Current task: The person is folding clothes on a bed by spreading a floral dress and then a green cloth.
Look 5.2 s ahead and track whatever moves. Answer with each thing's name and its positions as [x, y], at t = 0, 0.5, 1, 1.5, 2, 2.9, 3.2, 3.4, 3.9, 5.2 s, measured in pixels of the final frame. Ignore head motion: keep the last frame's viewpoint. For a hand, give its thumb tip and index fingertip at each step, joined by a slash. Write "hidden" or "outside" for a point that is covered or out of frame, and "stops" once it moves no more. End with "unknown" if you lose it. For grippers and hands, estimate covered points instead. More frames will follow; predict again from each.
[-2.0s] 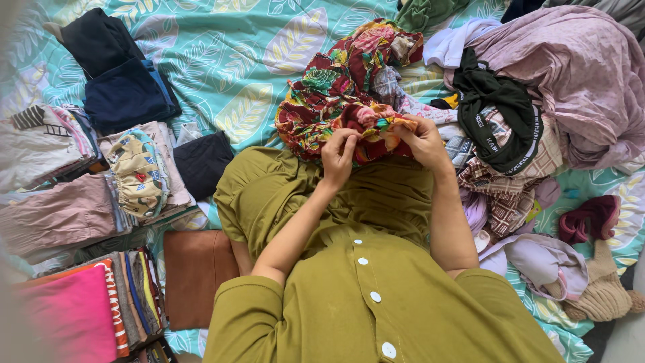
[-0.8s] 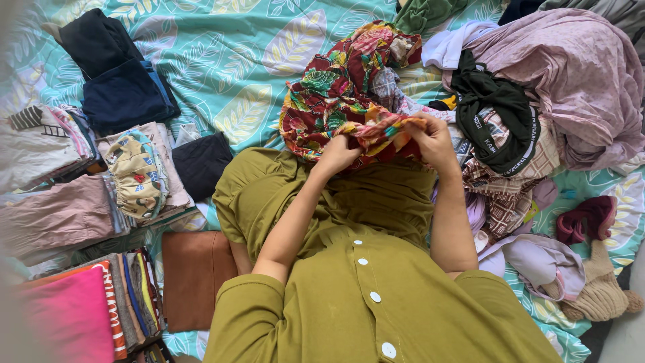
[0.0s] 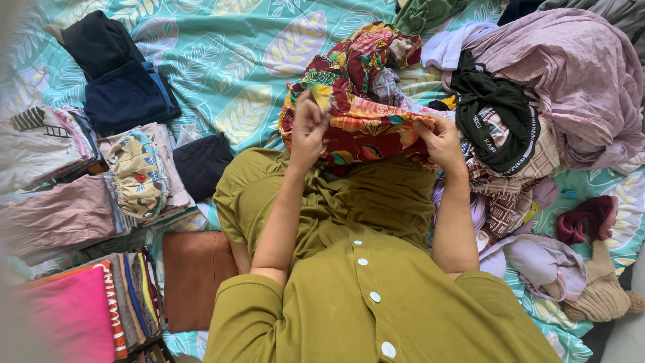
red floral dress: [353, 101] [345, 94] [367, 106] [366, 107] [358, 110] [337, 94] [334, 93] [336, 96] [326, 87] [308, 75]
left hand: [326, 115]/[315, 117] [384, 150]/[389, 120] [314, 109]/[313, 110] [299, 101]/[302, 101] [288, 105]/[296, 110] [308, 128]/[306, 128] [300, 115]/[299, 116] [302, 119]/[302, 122] [279, 92]/[285, 88] [300, 112]/[307, 111]
right hand: [415, 122]/[410, 122] [389, 141]/[383, 137] [458, 121]/[466, 103] [467, 98]/[460, 106] [429, 108]/[427, 103] [353, 103]/[353, 91] [350, 96]/[368, 53] [352, 98]/[356, 88] [338, 65]/[333, 60] [317, 90]/[314, 87]

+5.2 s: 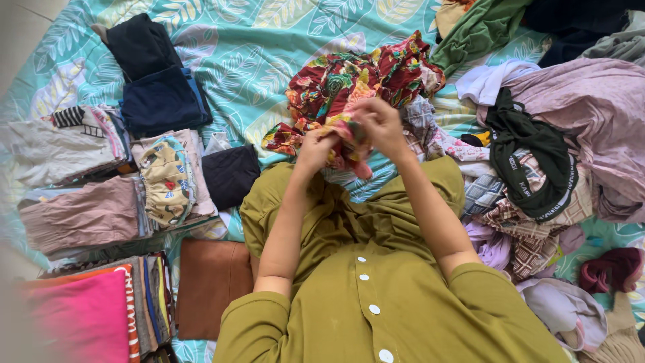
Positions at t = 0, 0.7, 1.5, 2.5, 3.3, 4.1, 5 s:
red floral dress: [351, 101] [345, 110] [345, 110] [346, 117] [343, 95] [349, 68] [352, 113]
left hand: [337, 134]/[343, 134] [293, 135]/[304, 130] [269, 149]/[271, 139] [316, 161]/[318, 153] [246, 124]/[245, 123] [144, 22]/[143, 31] [213, 102]/[227, 99]
right hand: [358, 117]/[356, 113] [346, 134]/[347, 118] [385, 121]/[383, 122] [358, 161]/[353, 147] [476, 16]/[490, 28] [599, 10]/[603, 3] [514, 59]/[501, 67]

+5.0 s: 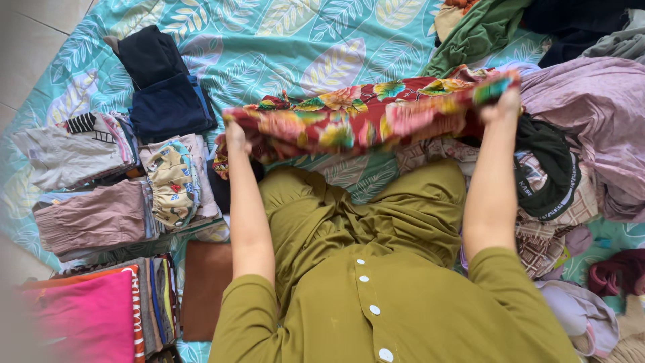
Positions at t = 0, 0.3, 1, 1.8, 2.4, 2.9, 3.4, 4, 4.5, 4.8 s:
red floral dress: [358, 116] [367, 54] [368, 79] [372, 90] [360, 94] [354, 93] stops
left hand: [222, 108]/[236, 105] [157, 56]/[173, 31] [217, 138]/[207, 129] [295, 146]/[286, 138] [406, 163]/[410, 145] [393, 164]/[400, 151] [399, 163]/[395, 147] [384, 127]/[385, 133] [378, 124]/[388, 126] [378, 118]/[384, 118]

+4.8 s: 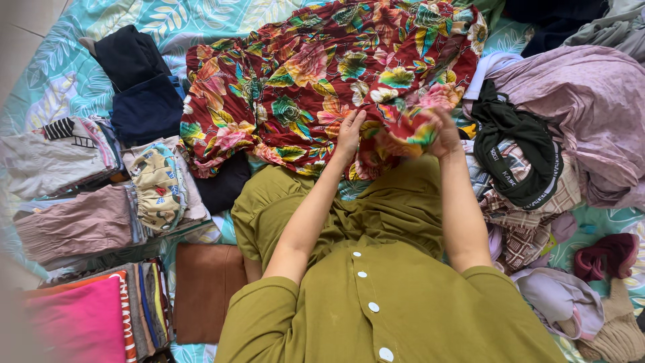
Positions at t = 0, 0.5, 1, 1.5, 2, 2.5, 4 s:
red floral dress: [338, 91] [337, 92] [357, 96] stops
left hand: [363, 113]/[368, 113] [369, 131]/[369, 129] [249, 140]/[246, 144] [259, 132]/[246, 146] [247, 127]/[258, 137] [225, 132]/[236, 126] [176, 155]/[181, 140]
right hand: [438, 109]/[421, 118] [438, 123]/[428, 119] [596, 134]/[582, 112] [526, 141]/[577, 155] [402, 158]/[402, 159] [330, 181]/[329, 183] [557, 141]/[546, 129]

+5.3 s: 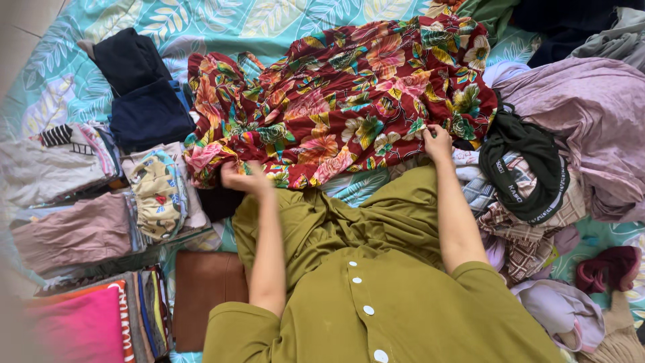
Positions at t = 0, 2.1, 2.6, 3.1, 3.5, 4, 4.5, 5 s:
red floral dress: [343, 106] [380, 107] [378, 109] [383, 127] [376, 135] [374, 132] stops
left hand: [250, 161]/[236, 163] [237, 151]/[237, 172] [204, 147]/[214, 136] [146, 175]/[154, 149] [197, 188]/[206, 167] [217, 150]/[222, 146] [163, 174]/[173, 152] [240, 162]/[238, 169]

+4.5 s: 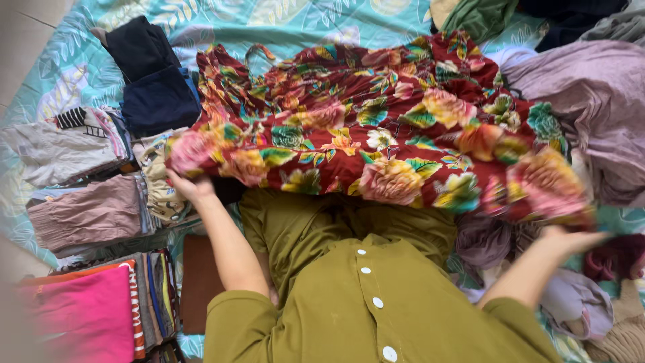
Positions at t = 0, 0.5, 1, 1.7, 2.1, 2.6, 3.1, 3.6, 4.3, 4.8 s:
red floral dress: [378, 129] [375, 125] [378, 86] [374, 11] [373, 93] [374, 99] [356, 73] [349, 73] [350, 63] [348, 69]
left hand: [165, 168]/[175, 146] [243, 155]/[241, 163] [142, 83]/[160, 65] [62, 69]/[78, 51] [138, 169]/[138, 154] [134, 175]/[155, 179] [232, 108]/[207, 89] [201, 130]/[196, 130] [190, 91]/[161, 76] [137, 89]/[147, 93]
right hand: [614, 215]/[597, 185] [491, 192]/[482, 181] [607, 3]/[586, 10] [640, 40]/[624, 30] [638, 138]/[629, 119] [627, 152]/[619, 133] [523, 37]/[550, 25] [380, 122]/[387, 95] [377, 122]/[376, 96] [376, 124]/[375, 100]

